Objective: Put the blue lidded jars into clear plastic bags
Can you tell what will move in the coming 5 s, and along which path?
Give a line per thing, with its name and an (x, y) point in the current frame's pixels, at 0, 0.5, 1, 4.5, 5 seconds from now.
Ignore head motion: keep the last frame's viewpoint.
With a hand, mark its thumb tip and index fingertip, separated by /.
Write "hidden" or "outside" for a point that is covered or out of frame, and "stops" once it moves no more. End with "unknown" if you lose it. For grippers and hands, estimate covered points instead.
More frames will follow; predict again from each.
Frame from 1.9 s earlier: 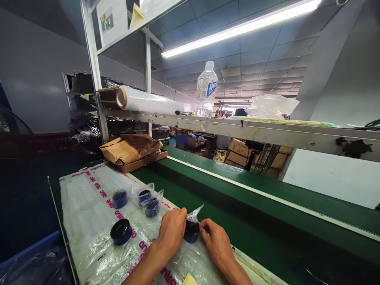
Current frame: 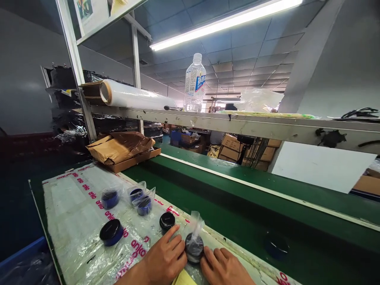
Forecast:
blue jar with dark lid: (194, 248) (198, 233) (156, 204) stops
clear plastic bag: (195, 234) (198, 225) (157, 198) stops
clear plastic bag: hidden hidden hidden outside (196, 239)
left hand: (184, 251)/(183, 257) (186, 228)/(190, 231) (187, 219)/(190, 225) outside (184, 241)/(187, 232)
right hand: (210, 263)/(203, 259) (216, 231)/(211, 236) (223, 227)/(215, 224) unknown

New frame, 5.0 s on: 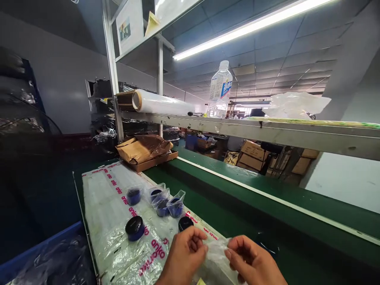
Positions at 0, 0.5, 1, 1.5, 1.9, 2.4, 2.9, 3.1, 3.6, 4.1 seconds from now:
clear plastic bag: (217, 252) (189, 205) (187, 216) (187, 222) (190, 225) (188, 223) (193, 223) (193, 223) (189, 222) (192, 224)
left hand: (204, 251)/(207, 242) (176, 208)/(180, 209) (172, 221)/(178, 217) (172, 228)/(176, 234) (175, 232)/(175, 239) (176, 236)/(179, 242) (179, 217)/(184, 213) (180, 218)/(185, 219) (188, 234)/(188, 214) (192, 237)/(194, 221)
right hand: (224, 245)/(225, 252) (201, 208)/(197, 209) (197, 224)/(193, 226) (199, 237)/(192, 238) (200, 245)/(191, 243) (200, 242)/(192, 242) (208, 214)/(205, 219) (206, 216)/(200, 216) (199, 227)/(194, 226) (198, 223)/(196, 220)

